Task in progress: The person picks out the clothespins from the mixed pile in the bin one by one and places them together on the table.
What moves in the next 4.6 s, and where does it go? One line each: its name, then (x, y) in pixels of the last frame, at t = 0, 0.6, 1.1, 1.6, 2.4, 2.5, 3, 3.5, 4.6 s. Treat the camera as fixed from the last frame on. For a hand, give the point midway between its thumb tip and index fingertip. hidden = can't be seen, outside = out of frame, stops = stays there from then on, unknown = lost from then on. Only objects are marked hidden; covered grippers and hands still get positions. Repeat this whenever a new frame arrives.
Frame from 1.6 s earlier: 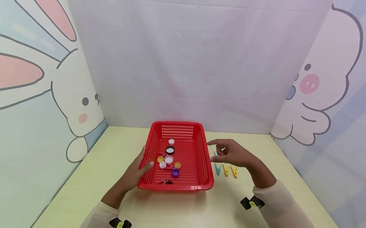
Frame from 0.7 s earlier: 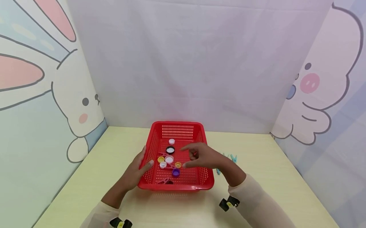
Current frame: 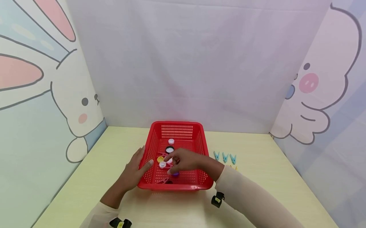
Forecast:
red clothespin: (164, 182) (164, 182) (164, 182) (164, 182) (164, 182) (164, 182) (164, 181) (164, 180) (165, 163)
right hand: (166, 170) (165, 174) (164, 177) (163, 178) (166, 181) (165, 181) (167, 182) (167, 180) (167, 166)

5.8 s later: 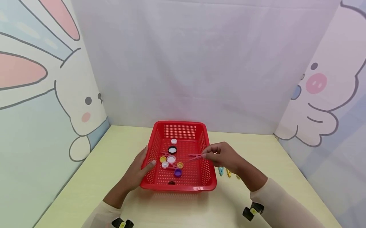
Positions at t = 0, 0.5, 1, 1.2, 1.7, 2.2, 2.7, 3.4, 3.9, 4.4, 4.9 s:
red clothespin: (196, 156) (210, 156) (220, 158) (224, 160) (225, 168) (226, 177) (224, 182) stops
right hand: (203, 159) (217, 159) (228, 163) (232, 164) (233, 174) (231, 181) (230, 186) (232, 187) (228, 182) (229, 184) (227, 187)

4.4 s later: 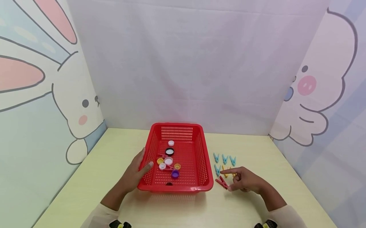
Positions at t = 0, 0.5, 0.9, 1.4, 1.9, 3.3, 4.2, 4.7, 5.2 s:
right hand: (226, 184) (224, 187) (224, 187) (222, 188) (220, 187) (219, 166) (196, 142) (184, 143) (172, 145)

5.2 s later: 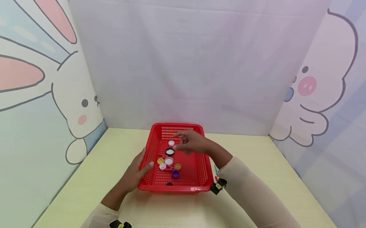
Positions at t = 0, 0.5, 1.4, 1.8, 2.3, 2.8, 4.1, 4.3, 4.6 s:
right hand: (172, 145) (166, 143) (169, 163) (169, 167) (169, 170) stops

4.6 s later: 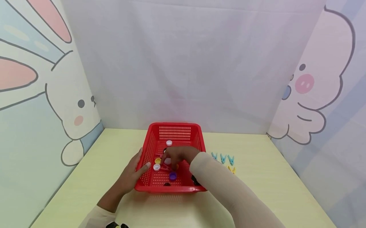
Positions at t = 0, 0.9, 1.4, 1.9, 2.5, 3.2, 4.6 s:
red clothespin: (165, 167) (163, 159) (162, 144) (176, 145) (194, 149) (215, 163) (226, 180)
right hand: (165, 170) (163, 162) (161, 146) (174, 146) (195, 153) (216, 166) (228, 183)

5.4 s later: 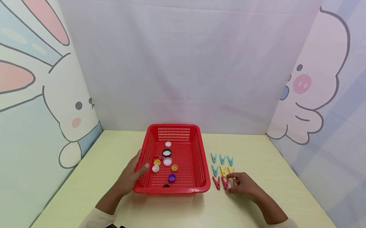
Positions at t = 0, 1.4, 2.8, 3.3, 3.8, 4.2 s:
right hand: (227, 188) (227, 188) (211, 150) (189, 126) (173, 118) (159, 122)

